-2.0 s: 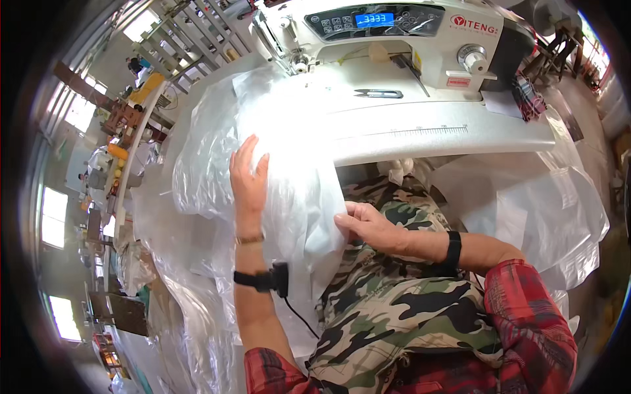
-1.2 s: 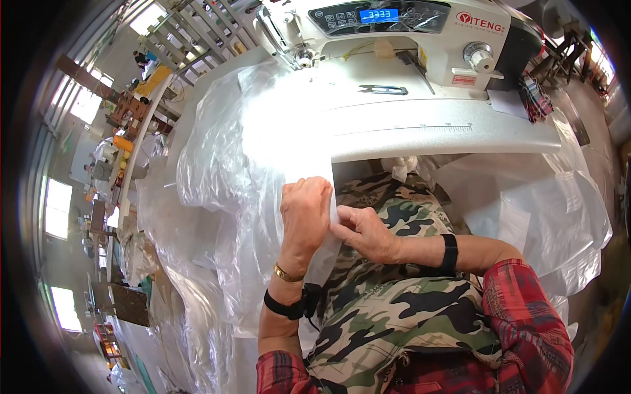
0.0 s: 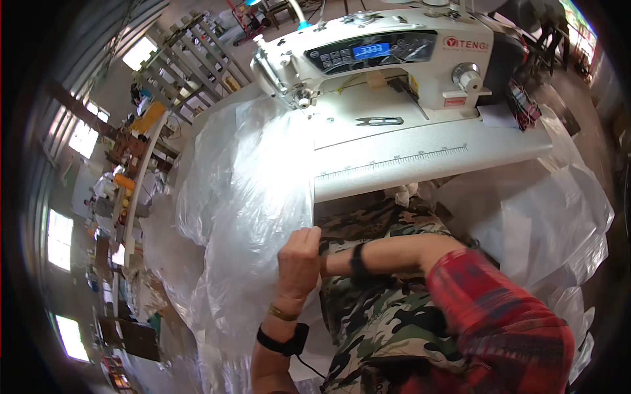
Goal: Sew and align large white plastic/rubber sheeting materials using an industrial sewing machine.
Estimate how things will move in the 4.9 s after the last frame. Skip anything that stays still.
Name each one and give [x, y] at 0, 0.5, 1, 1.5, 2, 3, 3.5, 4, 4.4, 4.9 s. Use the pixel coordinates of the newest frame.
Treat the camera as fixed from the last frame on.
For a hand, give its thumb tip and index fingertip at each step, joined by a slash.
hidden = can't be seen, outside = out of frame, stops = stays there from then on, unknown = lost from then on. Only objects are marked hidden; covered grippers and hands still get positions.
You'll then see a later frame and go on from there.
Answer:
large white sheet with clear plastic section: [246, 212] [256, 227] [253, 209] [246, 201] [242, 197] [246, 212] [240, 219] [237, 214] [237, 216] [246, 256]
black thread snips: [381, 121] [381, 121] [381, 121] [381, 121] [381, 121] [361, 122] [371, 121] [319, 134] [310, 129] [346, 130]
left hand: [312, 242]/[319, 229] [329, 243]/[322, 220] [327, 228]/[325, 231] [321, 202]/[320, 204] [316, 170]/[314, 175] [304, 135]/[304, 138] [288, 138]/[290, 139] [288, 150]/[288, 143] [291, 146]/[293, 146] [300, 149]/[294, 146]
right hand: [284, 271]/[275, 262] [317, 170]/[314, 161] [309, 170]/[308, 144] [311, 168]/[309, 143] [315, 156]/[311, 141] [365, 132]/[366, 115] [379, 128]/[388, 121] [328, 140]/[336, 139] [320, 135]/[327, 130] [320, 142]/[306, 128]

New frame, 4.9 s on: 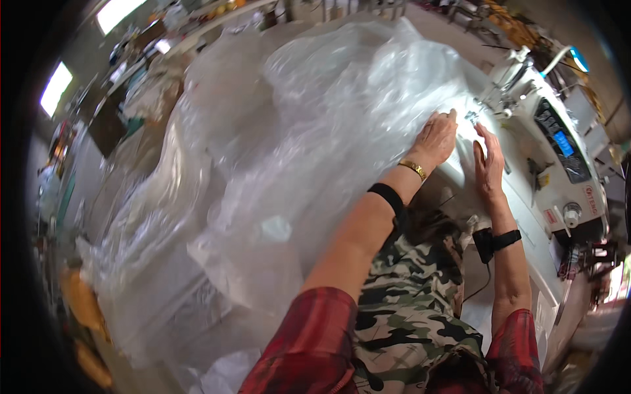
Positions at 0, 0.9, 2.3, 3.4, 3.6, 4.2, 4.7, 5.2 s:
large white sheet with clear plastic section: [315, 148] [320, 180] [189, 192] [185, 194] [199, 225] [225, 252] [207, 249] [210, 227]
left hand: [456, 128]/[452, 122] [313, 269]/[293, 259] [106, 183]/[113, 169] [65, 126]/[73, 125] [104, 116]/[93, 123] [157, 187]/[153, 182] [119, 149]/[110, 97] [140, 87]/[138, 88]
right hand: [474, 142]/[478, 123] [444, 138]/[449, 126] [305, 187]/[293, 195] [308, 206]/[322, 211] [306, 182]/[326, 196] [293, 205]/[307, 201] [277, 174]/[291, 182] [301, 183]/[314, 173]

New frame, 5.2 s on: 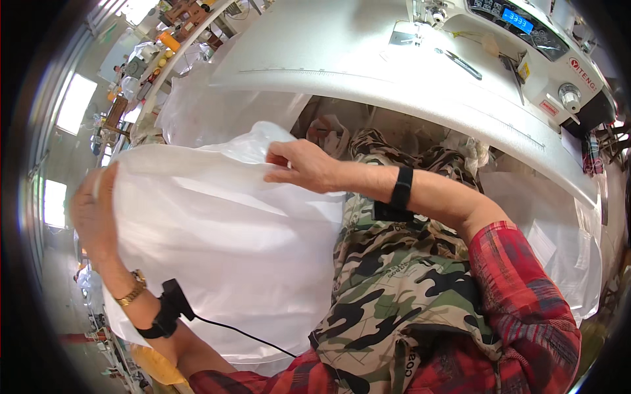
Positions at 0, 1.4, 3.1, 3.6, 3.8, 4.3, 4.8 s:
large white sheet with clear plastic section: [227, 246] [314, 181] [300, 166] stops
white woven plastic panel: [552, 231] [552, 231] [608, 213] [570, 221] [560, 241] [436, 103] [360, 83]
left hand: [111, 172]/[111, 173] [305, 89]/[315, 53] [457, 225]/[473, 179] [466, 207]/[473, 187] [472, 197]/[478, 185] [211, 132]/[196, 106] [179, 88]/[191, 85]
right hand: [267, 178]/[277, 164] [437, 145]/[452, 144] [625, 227]/[614, 176] [620, 246]/[601, 168] [603, 251]/[586, 178] [547, 95]/[522, 87] [429, 132]/[422, 137]

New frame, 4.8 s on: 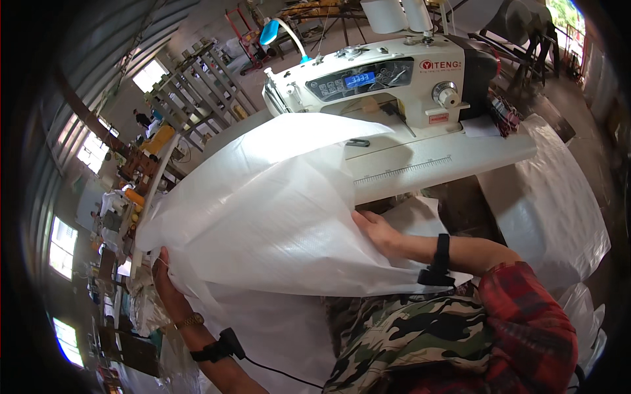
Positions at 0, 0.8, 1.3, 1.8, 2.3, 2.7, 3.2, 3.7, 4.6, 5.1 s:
large white sheet with clear plastic section: [276, 340] [276, 340] [255, 337] [268, 320] [239, 300] [236, 286] [234, 306] [232, 319] [278, 292] [277, 277]
white woven plastic panel: [276, 212] [284, 218] [273, 211] [280, 210] [360, 257] [362, 255] [358, 258] [362, 265] [360, 265] [363, 254]
left hand: [161, 254]/[168, 248] [173, 224]/[165, 235] [103, 324]/[92, 315] [214, 258]/[215, 250] [309, 183]/[308, 186] [303, 182]/[303, 186] [302, 202]/[300, 195] [296, 212]/[288, 208] [258, 233]/[247, 233] [229, 244]/[229, 242]
right hand: [351, 214]/[354, 217] [335, 273]/[348, 253] [308, 227]/[293, 198] [276, 252]/[267, 229] [337, 192]/[334, 174] [315, 157]/[316, 149] [302, 187]/[307, 186] [311, 207]/[307, 205] [326, 195]/[322, 189] [327, 172]/[315, 159]

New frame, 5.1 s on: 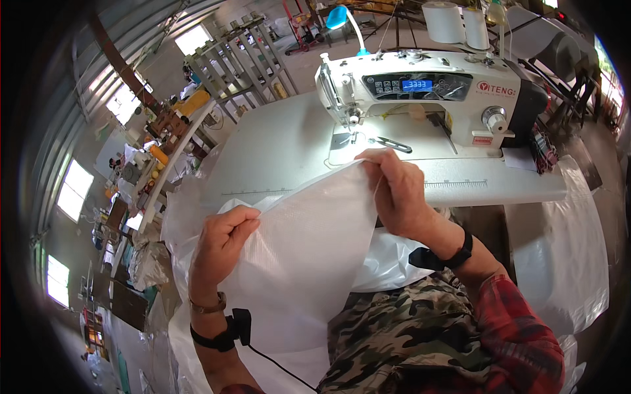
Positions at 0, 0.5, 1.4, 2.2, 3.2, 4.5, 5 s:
large white sheet with clear plastic section: [296, 266] [312, 280] [277, 281] [279, 278] [300, 289] [314, 272] [311, 271]
white woven plastic panel: [389, 261] [379, 269] [380, 232] [368, 223] [392, 225] [404, 221] [413, 224]
left hand: [255, 223]/[255, 221] [323, 179]/[310, 167] [218, 144]/[218, 158] [206, 147]/[210, 162] [223, 159]/[225, 161] [242, 186]/[237, 188] [276, 154]/[272, 158]
right hand: [373, 172]/[365, 157] [337, 187]/[328, 171] [324, 260]/[324, 258] [284, 242]/[274, 243] [302, 216]/[303, 208] [319, 195]/[328, 193] [328, 211]/[340, 216]

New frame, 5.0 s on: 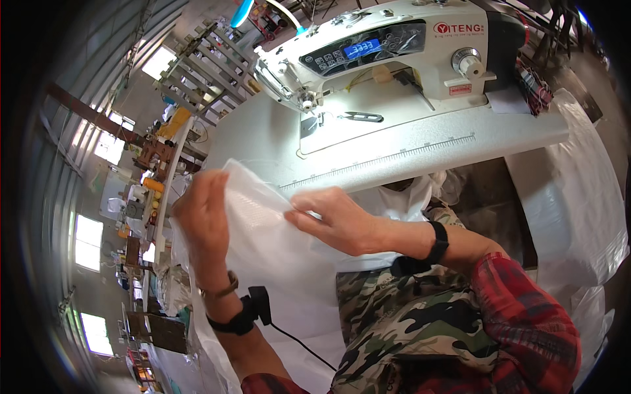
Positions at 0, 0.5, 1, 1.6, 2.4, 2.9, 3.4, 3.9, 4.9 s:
large white sheet with clear plastic section: [286, 281] [269, 320] [259, 312] [255, 315] [242, 289] [246, 271] [258, 284] [259, 279] [262, 277]
white woven plastic panel: [389, 207] [399, 196] [396, 222] [370, 242] [378, 224] [372, 218] [377, 225] [383, 221] [375, 221]
left hand: [221, 174]/[221, 179] [343, 190]/[343, 200] [342, 191]/[346, 198] [332, 179]/[338, 194] [315, 135]/[311, 143] [327, 115]/[321, 132] [331, 122]/[332, 139] [331, 128]/[329, 130] [332, 159]/[324, 138]
right hand: [289, 216]/[306, 216] [372, 219]/[383, 221] [347, 200]/[364, 213] [361, 209]/[346, 179] [334, 147]/[334, 146] [335, 133]/[344, 138] [351, 148]/[342, 130] [339, 134]/[343, 134] [331, 140]/[332, 134]

